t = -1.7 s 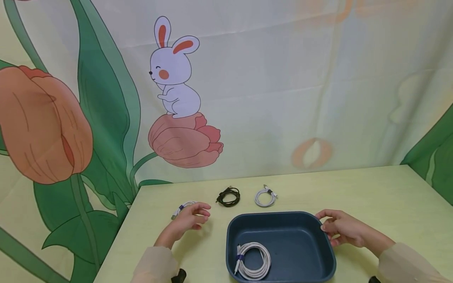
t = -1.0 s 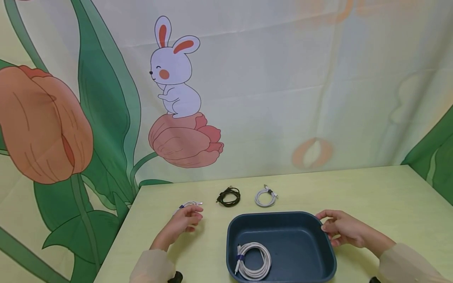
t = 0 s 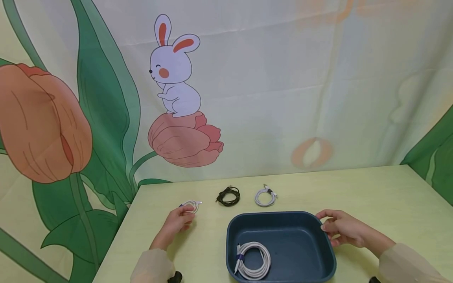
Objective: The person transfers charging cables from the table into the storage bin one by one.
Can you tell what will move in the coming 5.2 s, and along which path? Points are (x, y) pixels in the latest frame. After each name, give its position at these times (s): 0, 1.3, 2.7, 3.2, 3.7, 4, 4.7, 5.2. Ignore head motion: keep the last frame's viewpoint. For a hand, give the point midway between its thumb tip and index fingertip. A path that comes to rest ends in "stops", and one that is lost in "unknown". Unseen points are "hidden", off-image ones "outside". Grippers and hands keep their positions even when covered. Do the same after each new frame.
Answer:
left hand: (193, 204) (183, 202) (179, 198) (179, 197) (180, 199) (180, 199) stops

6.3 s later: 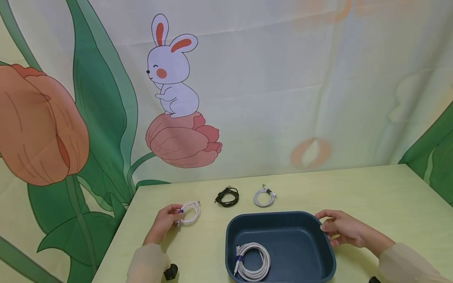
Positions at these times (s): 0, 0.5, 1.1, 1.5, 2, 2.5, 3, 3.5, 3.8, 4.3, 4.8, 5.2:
small coiled white cable with blue strap: (189, 213) (192, 211) (196, 208) (200, 207) (205, 207) (211, 207) (218, 208) (225, 211) (230, 213) (237, 217) (241, 220) (245, 223)
left hand: (184, 202) (185, 201) (189, 198) (193, 197) (197, 197) (203, 196) (208, 197) (215, 199) (219, 201) (225, 202) (228, 205) (233, 207)

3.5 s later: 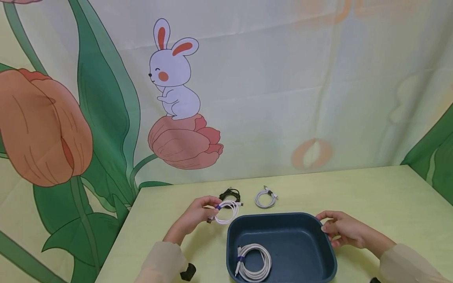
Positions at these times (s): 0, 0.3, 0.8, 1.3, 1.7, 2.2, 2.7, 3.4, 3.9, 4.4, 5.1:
small coiled white cable with blue strap: (226, 212) (231, 214) (238, 218) (242, 221) (247, 224) (251, 227) (251, 230) (254, 234) stops
left hand: (216, 200) (220, 202) (227, 203) (229, 206) (234, 208) (238, 211) (239, 213) (242, 216) stops

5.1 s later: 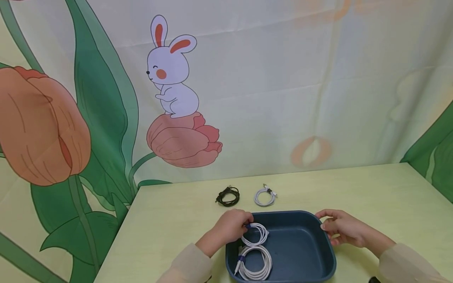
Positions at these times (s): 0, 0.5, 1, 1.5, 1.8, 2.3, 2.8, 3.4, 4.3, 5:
left hand: (242, 216) (243, 216) (243, 217) (246, 222) (246, 224) stops

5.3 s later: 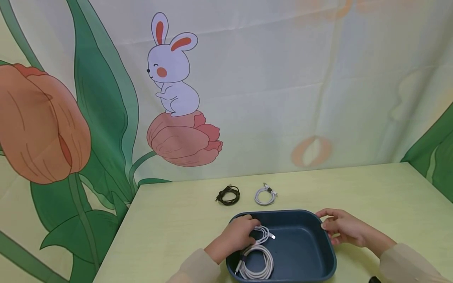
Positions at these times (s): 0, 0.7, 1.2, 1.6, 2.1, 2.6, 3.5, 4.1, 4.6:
left hand: (249, 222) (251, 220) (248, 213) (247, 209) (242, 201) (234, 195) (227, 192) (223, 190) (221, 189)

